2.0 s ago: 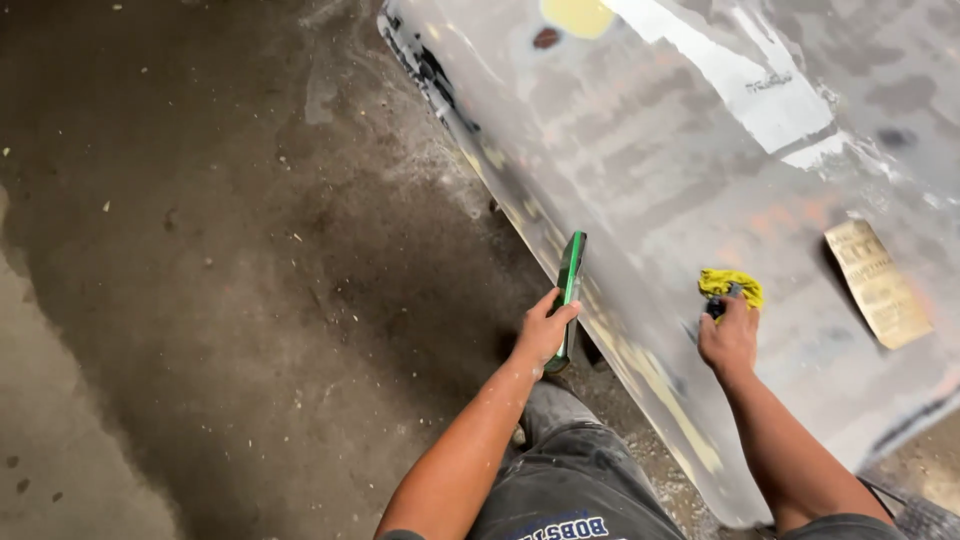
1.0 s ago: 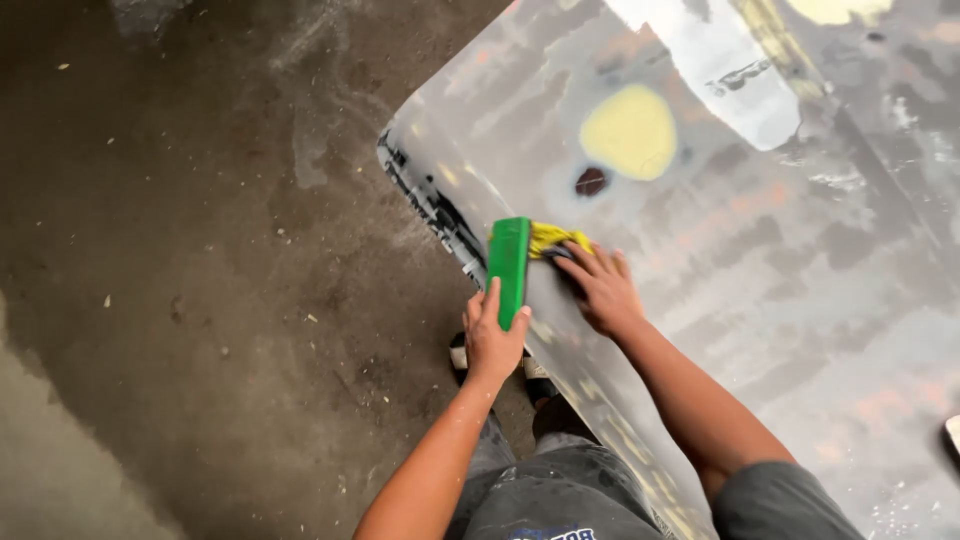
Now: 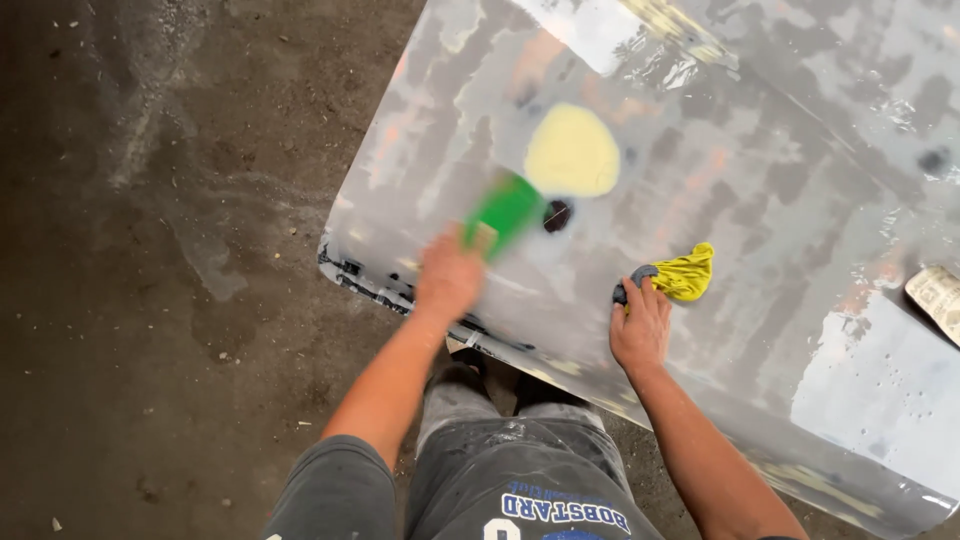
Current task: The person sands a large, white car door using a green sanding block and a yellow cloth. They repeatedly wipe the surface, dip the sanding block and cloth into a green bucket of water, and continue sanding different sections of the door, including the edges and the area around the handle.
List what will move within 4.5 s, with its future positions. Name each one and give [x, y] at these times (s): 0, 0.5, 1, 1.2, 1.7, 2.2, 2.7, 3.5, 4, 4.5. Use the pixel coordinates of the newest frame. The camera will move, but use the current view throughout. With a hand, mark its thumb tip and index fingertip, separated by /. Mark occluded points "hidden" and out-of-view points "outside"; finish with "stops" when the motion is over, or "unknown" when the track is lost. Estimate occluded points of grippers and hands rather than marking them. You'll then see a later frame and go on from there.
green sanding block: [489, 229] [512, 265] [559, 300] [412, 192] [468, 162] [543, 178] [607, 220] [420, 156] [518, 213] [595, 267]
yellow and gray cloth: [670, 278] [667, 265] [682, 254] [681, 258] [664, 260] [707, 285] [710, 285] [717, 280] [653, 306] [682, 315]
left hand: [474, 262]/[476, 230] [482, 290]/[496, 254] [530, 316]/[548, 280] [456, 227]/[430, 192] [485, 210]/[468, 174] [511, 217]/[518, 181] [565, 244]/[585, 216] [465, 199]/[435, 165] [497, 253]/[503, 213] [564, 294]/[573, 254]
right hand: [618, 308]/[629, 277] [637, 288]/[661, 255] [655, 270]/[688, 240] [655, 274]/[687, 245] [646, 283]/[668, 246] [684, 311]/[707, 273] [689, 305]/[720, 276] [685, 291]/[723, 274] [642, 332]/[657, 297] [672, 329]/[690, 305]

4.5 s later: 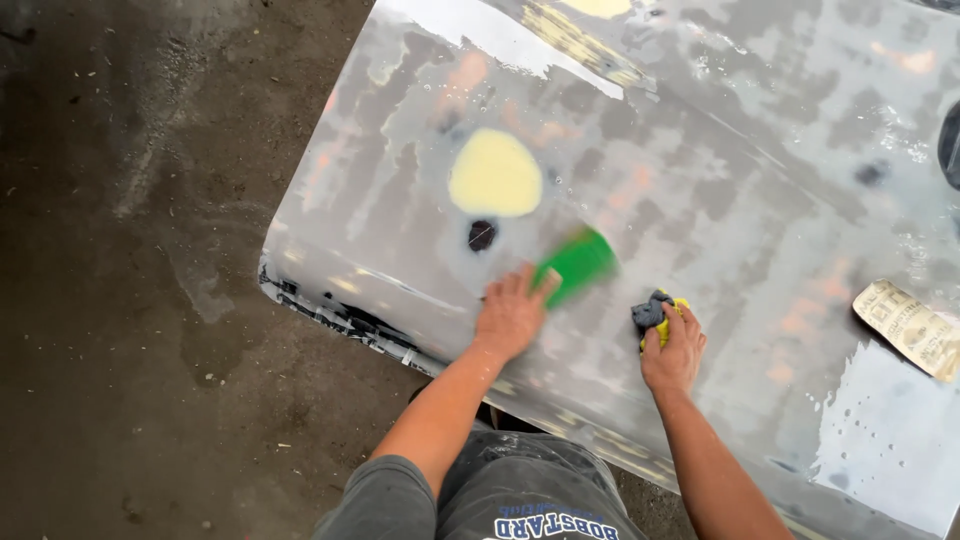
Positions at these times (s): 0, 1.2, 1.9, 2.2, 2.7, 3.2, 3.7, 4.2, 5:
green sanding block: [562, 278] [531, 284] [493, 265] [668, 216] [524, 302] [511, 298] [565, 203] [720, 235] [660, 244]
yellow and gray cloth: [658, 315] [455, 283] [438, 294] [423, 292] [424, 290] [425, 288] [420, 280] [421, 286] [428, 289]
left hand: [536, 307]/[540, 268] [463, 331]/[454, 279] [444, 326]/[438, 285] [438, 320]/[430, 281] [446, 320]/[430, 283] [444, 317]/[432, 279] [441, 307]/[428, 270] [441, 312]/[429, 276] [443, 321]/[446, 285]
right hand: [650, 330]/[664, 304] [534, 320]/[555, 282] [513, 300]/[511, 262] [633, 255]/[656, 223] [550, 325]/[537, 288] [533, 323]/[522, 284] [562, 253]/[570, 212] [672, 259]/[714, 234] [626, 275]/[657, 244]

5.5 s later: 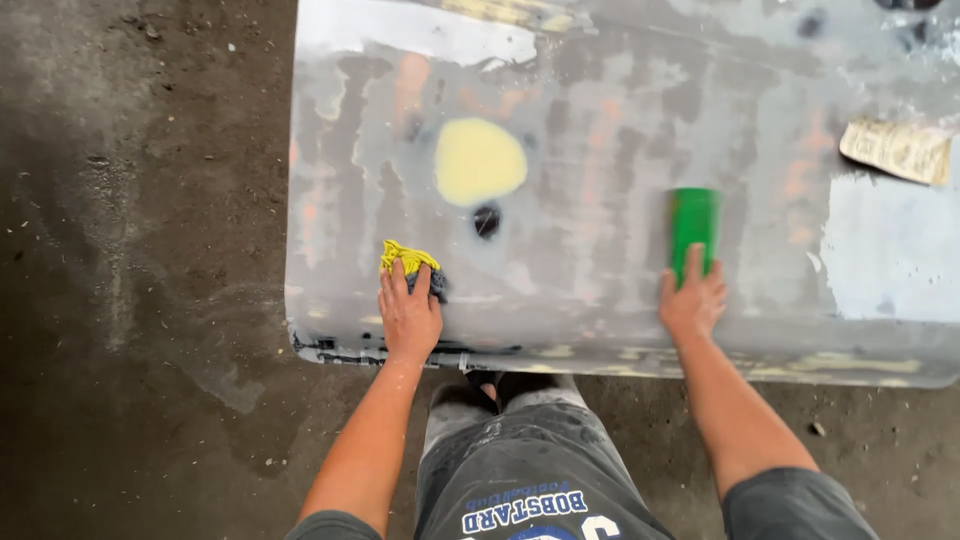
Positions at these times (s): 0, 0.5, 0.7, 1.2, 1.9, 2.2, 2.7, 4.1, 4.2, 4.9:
green sanding block: [691, 246] [534, 256] [712, 200] [486, 233] [467, 241] [699, 150] [537, 276] [591, 292] [658, 270] [834, 246]
yellow and gray cloth: [413, 270] [412, 272] [414, 273] [430, 268] [426, 274] [421, 271] [422, 281] [439, 291] [439, 290] [678, 264]
left hand: [431, 299]/[423, 266] [432, 300]/[420, 267] [437, 299]/[423, 266] [447, 301]/[439, 265] [443, 304]/[435, 268] [439, 301]/[431, 266] [439, 308]/[430, 275] [461, 319]/[447, 288] [461, 317]/[447, 288] [694, 302]/[693, 269]
right hand: [659, 274]/[687, 246] [551, 291]/[546, 252] [656, 228]/[691, 199] [517, 254]/[495, 221] [501, 268]/[476, 233] [653, 189]/[685, 155] [559, 309]/[547, 272] [599, 329]/[597, 288] [650, 313]/[664, 273] [804, 285]/[828, 246]

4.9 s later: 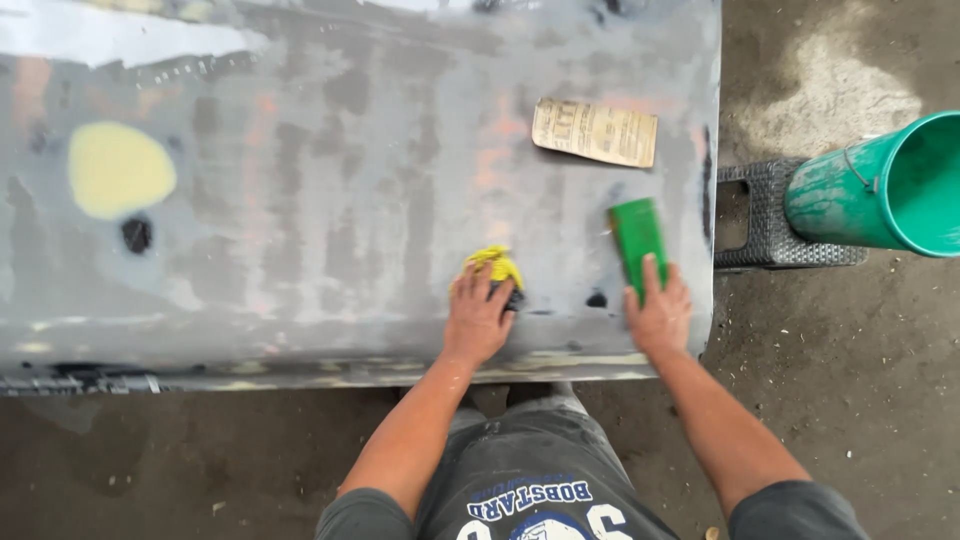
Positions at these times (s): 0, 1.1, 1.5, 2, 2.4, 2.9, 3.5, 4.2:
green sanding block: [642, 258] [528, 326] [696, 291] [724, 225] [762, 218] [783, 219] [797, 233] [839, 240]
yellow and gray cloth: [494, 276] [408, 283] [426, 292] [508, 281] [653, 198] [661, 249] [704, 136] [584, 270]
left hand: [509, 315]/[508, 281] [435, 305]/[416, 276] [458, 311]/[438, 283] [539, 302]/[515, 276] [684, 224]/[666, 195] [696, 276]/[682, 243] [724, 180]/[721, 141] [614, 286]/[596, 264]
right hand: [619, 296]/[637, 258] [559, 354]/[551, 311] [664, 322]/[688, 285] [712, 271]/[720, 229] [769, 255]/[778, 218] [784, 255]/[793, 221] [802, 270]/[810, 235] [852, 262]/[848, 236]

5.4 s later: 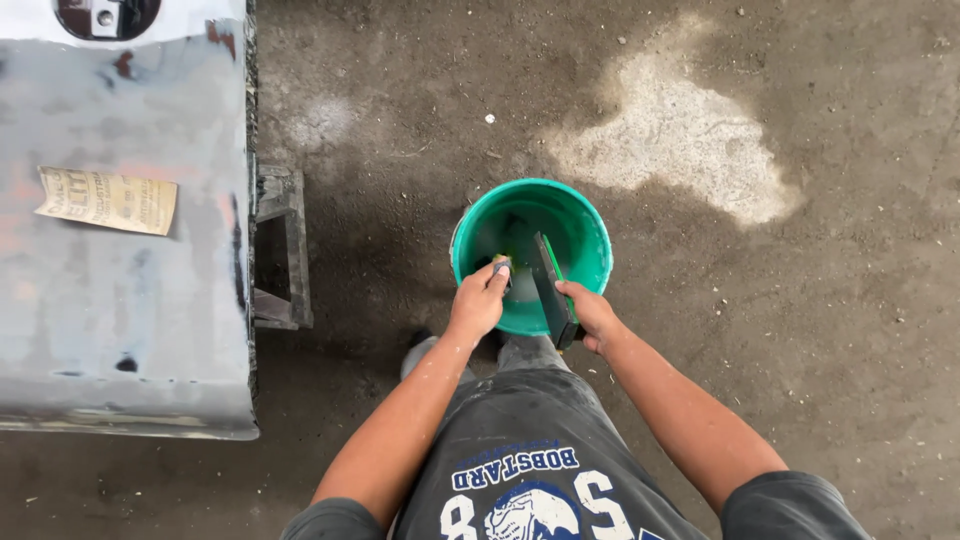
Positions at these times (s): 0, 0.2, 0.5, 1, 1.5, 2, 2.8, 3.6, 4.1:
green sanding block: [555, 291] [551, 295] [564, 324] [571, 351] [609, 330] [617, 301] [619, 320] [569, 366] [552, 356]
yellow and gray cloth: [501, 270] [515, 274] [544, 277] [553, 293] [552, 284] [568, 283] hidden hidden [604, 353]
left hand: [506, 271]/[506, 262] [516, 281]/[521, 264] [560, 325]/[566, 296] [537, 290]/[536, 285] [573, 296]/[570, 293] [582, 292]/[576, 290] [607, 333]/[605, 335] [568, 391]/[571, 359] [550, 366]/[552, 342]
right hand: [561, 284]/[553, 290] [560, 289]/[552, 298] [568, 293]/[548, 293] [591, 342]/[566, 348] [619, 319]/[605, 329] [624, 296]/[613, 292] [642, 322]/[615, 327] [586, 322]/[575, 303] [629, 367]/[619, 353]

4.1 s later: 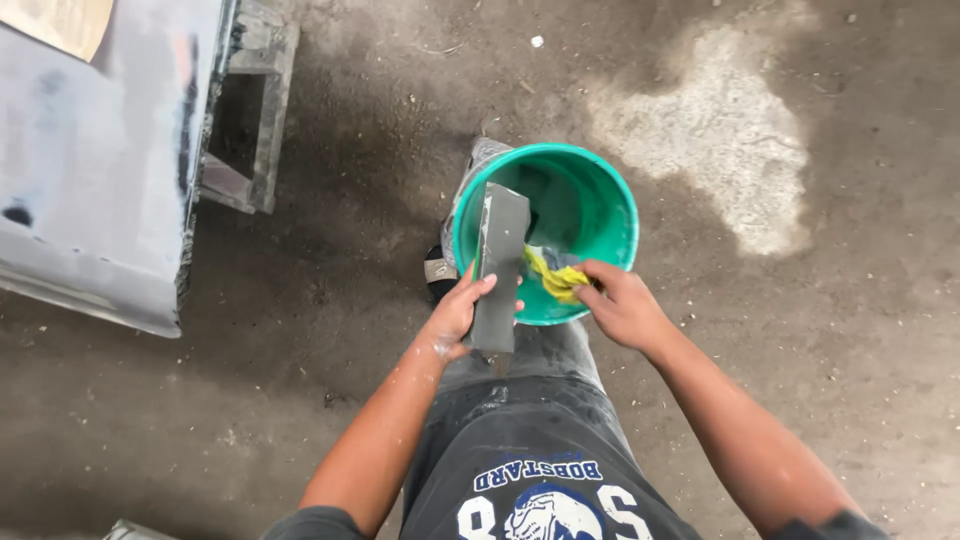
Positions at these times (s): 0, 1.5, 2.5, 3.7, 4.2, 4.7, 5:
green sanding block: [498, 270] [491, 263] [492, 268] [444, 265] [359, 285] [213, 299] [178, 242]
yellow and gray cloth: [555, 274] [543, 242] [529, 211] [524, 236] [465, 152] [236, 48] outside
left hand: [493, 279]/[503, 257] [478, 250]/[493, 242] [490, 249]/[501, 242] [430, 259]/[448, 246] [340, 283]/[361, 262] [181, 301]/[227, 285] [153, 248]/[183, 225]
right hand: [577, 291]/[570, 277] [613, 241]/[599, 242] [555, 180]/[564, 177] [543, 231]/[552, 229] [526, 80]/[542, 82] unknown

